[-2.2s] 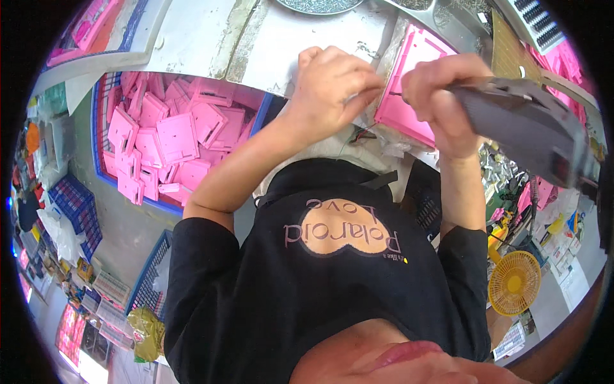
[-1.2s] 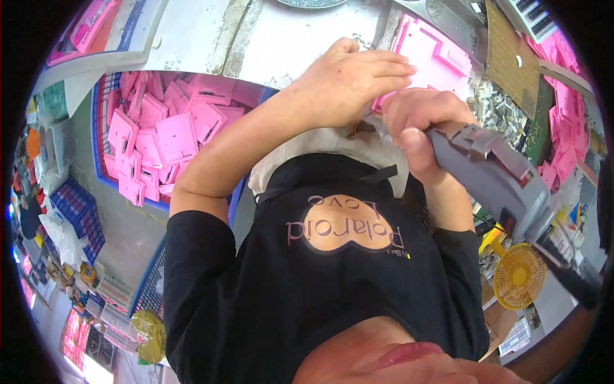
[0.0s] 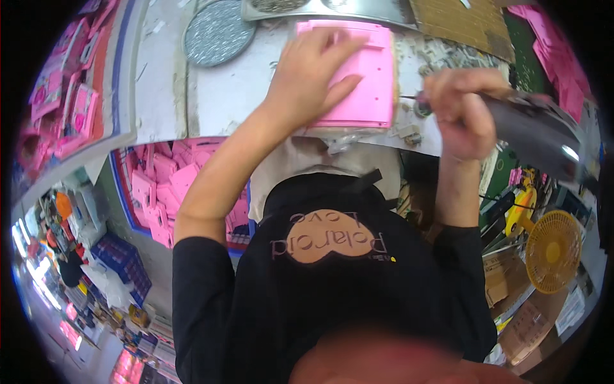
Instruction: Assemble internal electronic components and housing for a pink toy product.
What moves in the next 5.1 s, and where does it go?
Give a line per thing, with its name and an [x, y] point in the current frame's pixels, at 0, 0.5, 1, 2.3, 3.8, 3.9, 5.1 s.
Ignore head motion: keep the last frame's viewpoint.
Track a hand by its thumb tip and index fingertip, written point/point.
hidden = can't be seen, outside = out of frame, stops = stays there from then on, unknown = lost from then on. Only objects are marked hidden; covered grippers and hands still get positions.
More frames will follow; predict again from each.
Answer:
gray electric screwdriver: [528, 130] [568, 124] [563, 78] hidden hidden hidden [526, 33]
closed pink toy case: [347, 75] [190, 167] hidden hidden hidden hidden hidden
open pink toy housing with circuit board: hidden hidden hidden [303, 62] [350, 74] stops
left hand: [358, 77]/[359, 51] [178, 175]/[173, 180] [151, 129]/[135, 132] [324, 142]/[337, 124] [334, 132]/[332, 122] [334, 132]/[332, 122] [335, 144]/[341, 132]
right hand: [466, 101]/[461, 84] [562, 132]/[551, 94] [529, 74]/[515, 23] [354, 34]/[327, 33] [365, 70]/[362, 63] [366, 73]/[362, 64] [356, 134]/[354, 108]

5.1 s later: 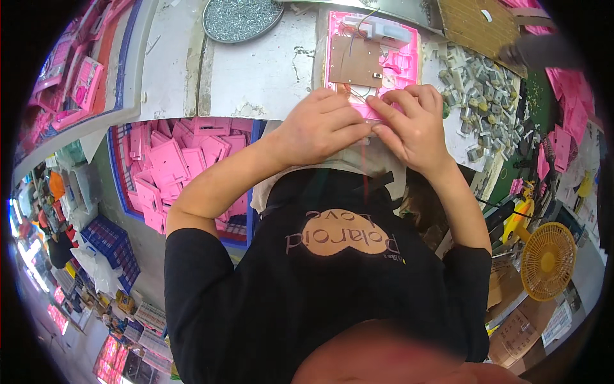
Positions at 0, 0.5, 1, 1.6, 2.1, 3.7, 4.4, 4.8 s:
gray electric screwdriver: [545, 51] hidden hidden outside [533, 55] stops
left hand: [354, 134]/[362, 123] [329, 171]/[326, 164] [327, 126]/[331, 115] [327, 126]/[328, 117] [325, 124]/[330, 113] [331, 122]/[333, 112] [326, 118]/[327, 108] [317, 115]/[318, 108]
right hand: [375, 126]/[375, 100] [340, 126]/[342, 105] [435, 39]/[435, 28] unknown

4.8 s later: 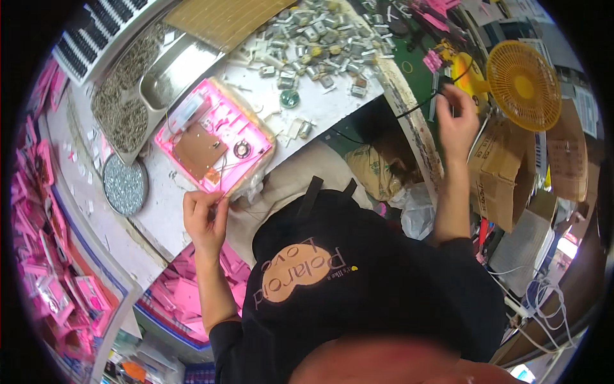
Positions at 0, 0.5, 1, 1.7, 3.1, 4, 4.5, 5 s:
white plastic latch: hidden hidden hidden hidden hidden [280, 156] [306, 103] [283, 88]
left hand: [225, 198]/[219, 194] [227, 199]/[221, 193] [161, 121]/[157, 114] [140, 78]/[137, 78] [209, 175]/[216, 161] [256, 154]/[268, 166] [237, 119]/[234, 118] [237, 126]/[231, 125]
right hand: [439, 98]/[445, 89] [449, 136]/[470, 124] [454, 135]/[469, 114] [239, 94]/[234, 81] [268, 63]/[271, 53] [296, 157]/[277, 150] [321, 111]/[302, 92] [298, 97]/[285, 78]

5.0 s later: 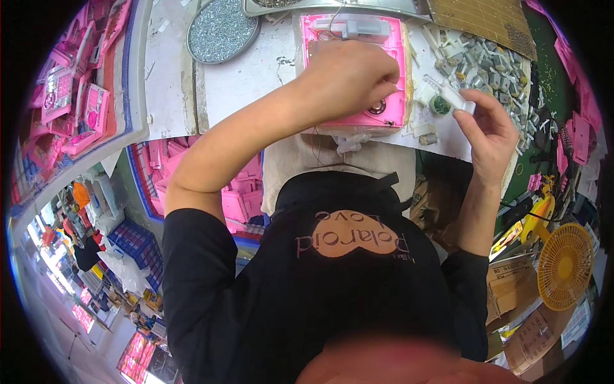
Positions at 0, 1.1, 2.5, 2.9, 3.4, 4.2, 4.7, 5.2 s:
white plastic latch: [455, 99] [374, 78] [386, 82] stops
small silver motor: hidden hidden [428, 138] [428, 138] [425, 141] [466, 122] [460, 108] [446, 102]
left hand: [387, 82]/[383, 75] [366, 66]/[357, 61] [440, 11]/[434, 9] [450, 29]/[449, 24] [300, 112]/[310, 109] [363, 160]/[369, 157] [349, 168]/[353, 162] [356, 154]/[365, 149]
right hand: [453, 115]/[460, 92] [391, 89]/[390, 80] [491, 124]/[493, 117] [465, 141]/[468, 134] [434, 151]/[433, 135] [465, 134]/[469, 129] [457, 122]/[463, 98] [452, 110]/[446, 87]

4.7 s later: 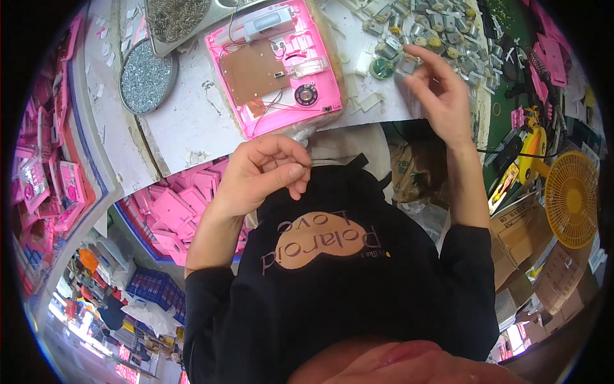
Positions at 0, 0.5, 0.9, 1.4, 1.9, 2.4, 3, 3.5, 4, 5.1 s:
small silver motor: [407, 65] [388, 64] [348, 108] [339, 120] [333, 130] [333, 124] [337, 33] [307, 40] hidden [311, 39]
left hand: [298, 170]/[303, 162] [302, 153]/[310, 145] [322, 136]/[317, 104] [323, 140]/[314, 113] [313, 138]/[312, 129] [315, 129]/[310, 122] [265, 32]/[232, 11] [269, 69]/[268, 60] [298, 47]/[304, 35] [303, 43]/[298, 38]
right hand: [408, 81]/[407, 53] [399, 70]/[384, 48] [353, 132]/[337, 87] [339, 135]/[330, 98] [339, 140]/[332, 130] [351, 133]/[335, 120] [346, 43]/[336, 23] [320, 42]/[309, 23] [393, 31]/[386, 12] [455, 77]/[485, 53]

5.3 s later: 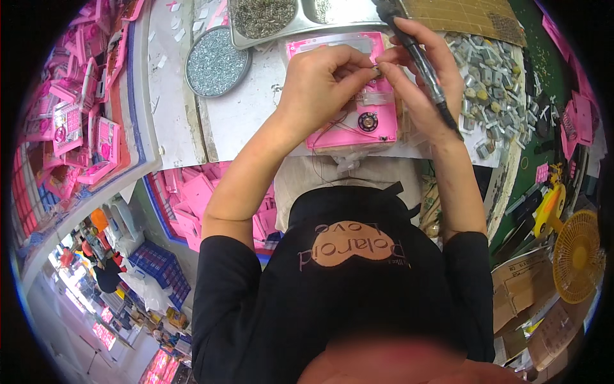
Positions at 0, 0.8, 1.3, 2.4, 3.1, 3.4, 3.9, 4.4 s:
black soldering iron: [418, 60] [462, 124] [451, 118] [454, 117] [453, 129] [446, 131] [446, 134] [449, 136]
left hand: [369, 73]/[366, 66] [370, 73]/[366, 69] [368, 73]/[360, 71] [368, 76]/[368, 71] [367, 83]/[368, 78] stops
right hand: [385, 68]/[402, 24] [446, 117]/[453, 98] [435, 112]/[439, 95] [441, 114]/[447, 96] [436, 124]/[443, 105] [428, 126]/[435, 108] [427, 125]/[436, 110] [430, 127]/[439, 112]

